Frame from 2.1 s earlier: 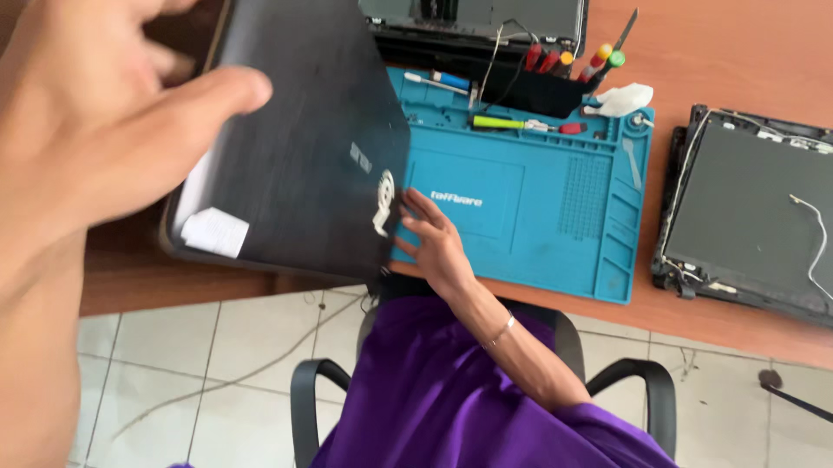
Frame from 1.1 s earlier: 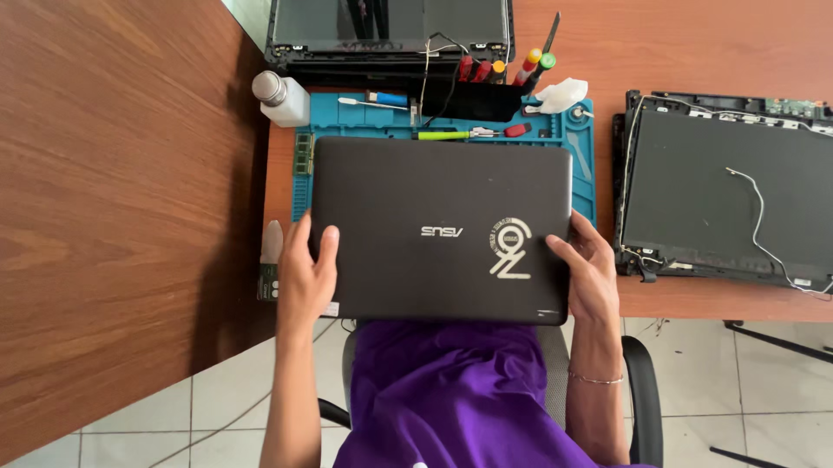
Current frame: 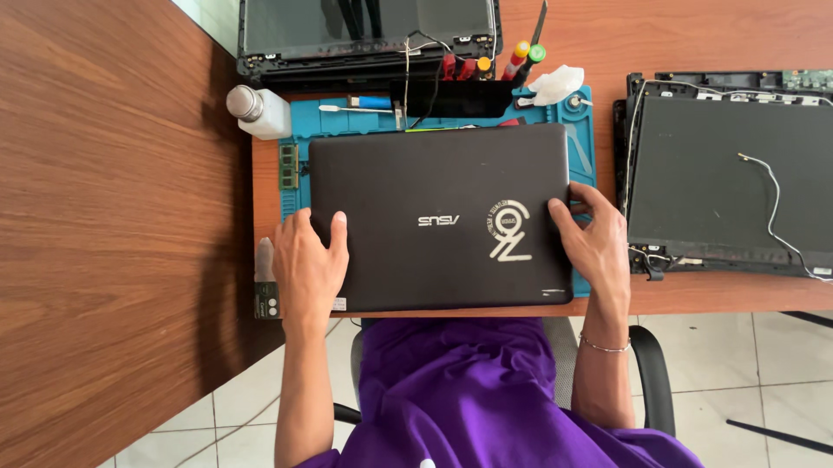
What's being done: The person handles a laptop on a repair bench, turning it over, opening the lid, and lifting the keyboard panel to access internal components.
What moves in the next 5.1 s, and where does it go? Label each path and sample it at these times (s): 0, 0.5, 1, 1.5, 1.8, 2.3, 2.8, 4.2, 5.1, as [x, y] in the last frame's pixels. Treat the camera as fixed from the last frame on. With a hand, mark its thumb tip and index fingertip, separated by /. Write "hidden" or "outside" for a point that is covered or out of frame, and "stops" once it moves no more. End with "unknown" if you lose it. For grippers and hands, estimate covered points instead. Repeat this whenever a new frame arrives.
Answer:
black ASUS laptop: [440, 218] [443, 221] [444, 216] [444, 217] [437, 219] [441, 228] [432, 235] stops
lime green screwdriver: [432, 129] [432, 129] [465, 116] [468, 106] [463, 109] [439, 128] stops
left hand: [340, 216]/[309, 213] [343, 213]/[307, 210] [461, 122]/[454, 125] [467, 122]/[443, 137] [467, 129]/[449, 124] [444, 308]/[438, 237] [413, 335]/[423, 281] [429, 337]/[428, 260] [427, 331]/[429, 253]
right hand: [554, 202]/[570, 184] [556, 204]/[572, 189] [550, 205]/[571, 185] [551, 210]/[572, 190] [546, 211]/[566, 191] [541, 207]/[565, 197] [536, 212]/[554, 202] [535, 215]/[557, 204] [543, 215]/[565, 207]

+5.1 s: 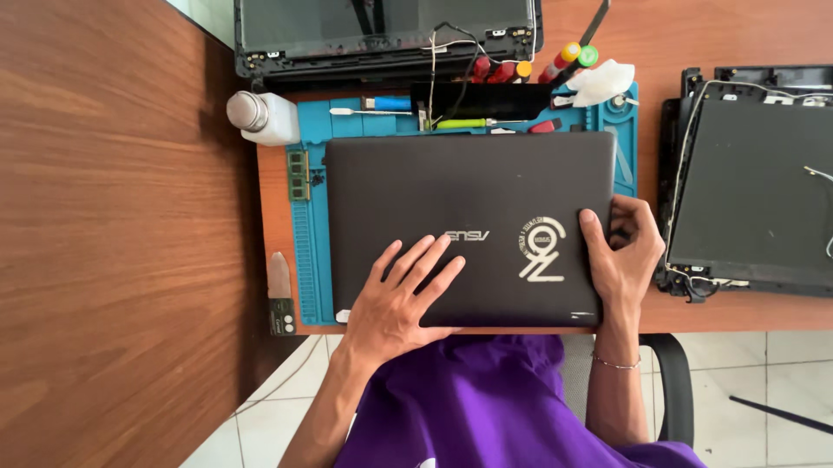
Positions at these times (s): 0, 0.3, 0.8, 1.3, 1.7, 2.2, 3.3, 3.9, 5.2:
black ASUS laptop: [469, 233] [470, 230] [472, 231] [471, 232] [473, 231] [472, 229] [476, 223] [474, 215] [474, 207]
left hand: [458, 333]/[462, 257] [455, 329]/[461, 254] [445, 333]/[462, 263] [465, 332]/[471, 261] [468, 333]/[476, 275] [468, 328]/[464, 294] [420, 323]/[392, 271] [410, 320]/[337, 265] [405, 310]/[313, 274]
right hand: [584, 211]/[607, 201] [587, 215]/[610, 205] [601, 233]/[621, 214] [607, 224]/[623, 201] [600, 218]/[619, 186] [606, 218]/[617, 179] [551, 317]/[591, 237] [550, 314]/[589, 228] [547, 304]/[582, 217]

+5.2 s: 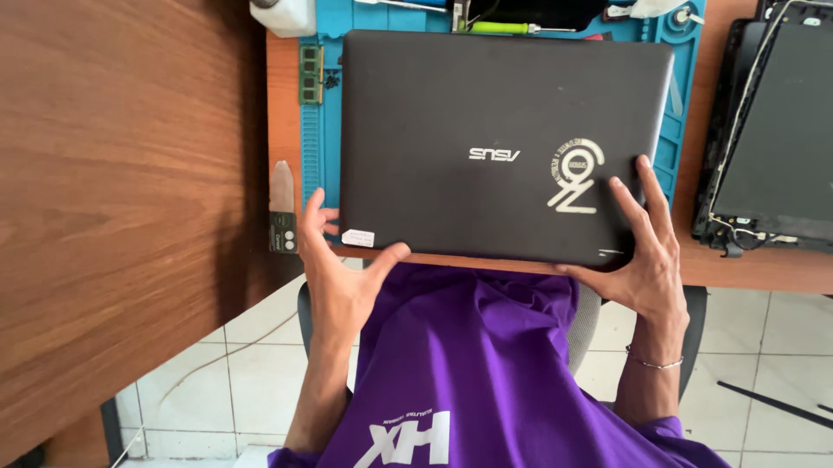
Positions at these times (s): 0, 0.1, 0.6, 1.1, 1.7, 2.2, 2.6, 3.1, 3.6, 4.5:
left hand: [406, 247]/[318, 192] [398, 238]/[315, 189] [363, 215]/[349, 195] [376, 232]/[353, 190] [411, 254]/[369, 183] [454, 254]/[442, 212] [479, 262]/[476, 252] [484, 255]/[484, 243] [489, 258]/[483, 242] [484, 255]/[474, 239]
right hand: [555, 268]/[613, 179] [554, 264]/[614, 179] [546, 266]/[606, 181] [547, 259]/[602, 177] [543, 259]/[619, 178] [550, 267]/[617, 185] [554, 274]/[615, 190] [552, 278]/[628, 191] [598, 255]/[660, 177] [598, 252]/[631, 179]

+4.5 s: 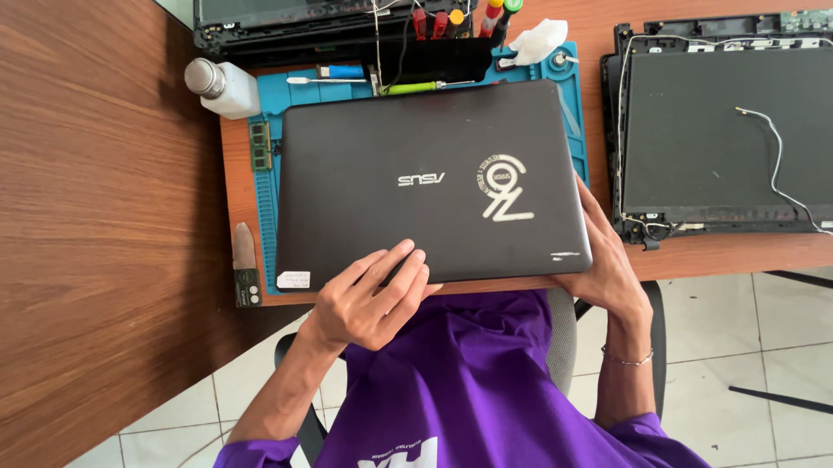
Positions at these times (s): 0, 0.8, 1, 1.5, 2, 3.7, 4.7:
black ASUS laptop: [427, 183] [431, 174] [434, 174] [434, 171] [433, 164] [439, 93] [423, 80]
gold keyboard panel: hidden hidden hidden hidden [443, 259] [440, 193] [429, 186]
left hand: [434, 280]/[420, 267] [437, 269]/[425, 252] [436, 269]/[426, 251] [433, 267]/[424, 248] [437, 236]/[423, 220] unknown
right hand: [547, 259]/[558, 188] [525, 260]/[528, 231] [495, 263]/[505, 243] [491, 266]/[499, 248] [482, 261]/[487, 233] [483, 259]/[475, 205] [471, 201]/[479, 132]

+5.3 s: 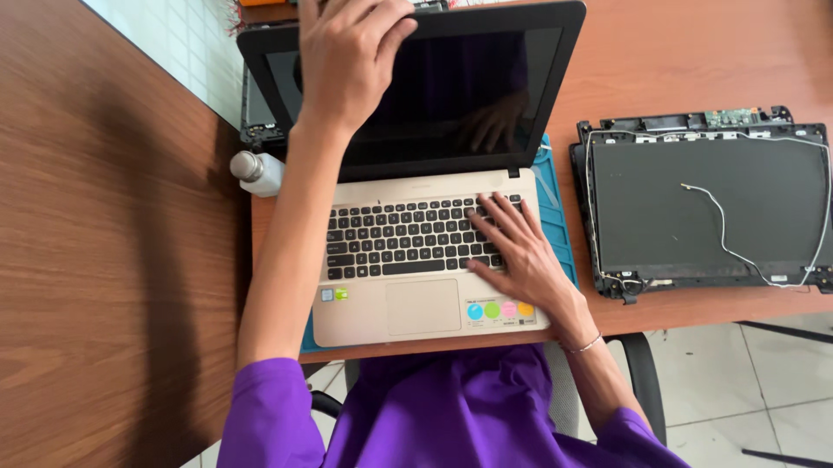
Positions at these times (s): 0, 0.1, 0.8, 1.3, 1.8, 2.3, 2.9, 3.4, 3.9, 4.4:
black ASUS laptop: [423, 173] [427, 178] [376, 199] [370, 193] [402, 180] [407, 178] [407, 182] [401, 185] [389, 194] [378, 199]
left hand: [408, 20]/[406, 9] [387, 42]/[392, 18] [315, 250]/[299, 242] [313, 253]/[298, 246] [310, 250]/[301, 236] [313, 248]/[304, 238] [368, 212]/[366, 205] [372, 212]/[370, 212] [330, 227]/[326, 226] [262, 268]/[262, 267]
right hand: [468, 264]/[472, 211] [476, 259]/[483, 209] [516, 232]/[533, 196] [524, 234]/[537, 200] [529, 238]/[537, 201] [522, 238]/[539, 198] stops

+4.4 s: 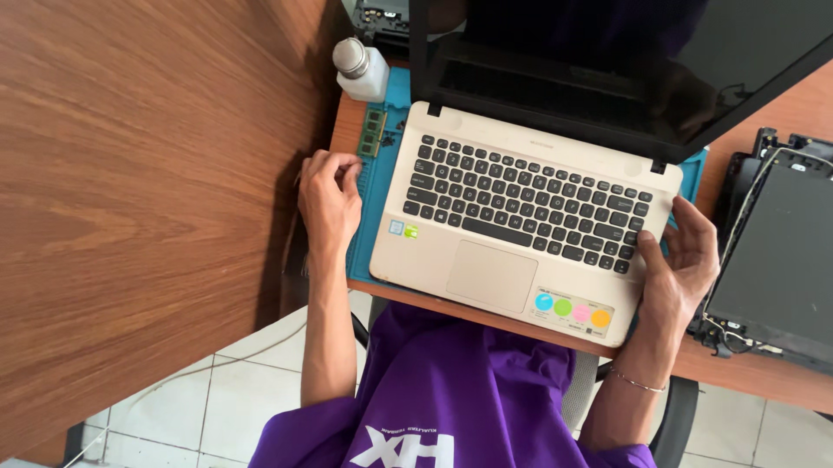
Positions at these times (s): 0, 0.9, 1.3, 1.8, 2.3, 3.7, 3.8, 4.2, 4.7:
black ASUS laptop: [544, 140] [569, 139] [633, 134] stops
gold keyboard panel: [523, 224] [519, 229] [514, 231] [515, 229] [527, 216] [518, 280] [521, 281] [519, 275] [495, 255]
left hand: [357, 167]/[356, 166] [397, 212]/[387, 194] [395, 214]/[387, 196] [386, 206]/[378, 192] [380, 196]/[372, 186] [363, 224]/[358, 208] [357, 221]/[359, 208] [338, 233]/[363, 216] [349, 253]/[350, 231]
right hand: [638, 238]/[676, 203] [642, 254]/[674, 217] [637, 258]/[660, 220] [648, 257]/[662, 225] [685, 258]/[687, 232] [686, 323]/[702, 319] [685, 325]/[703, 322] [677, 332]/[689, 344] [646, 309]/[680, 270]

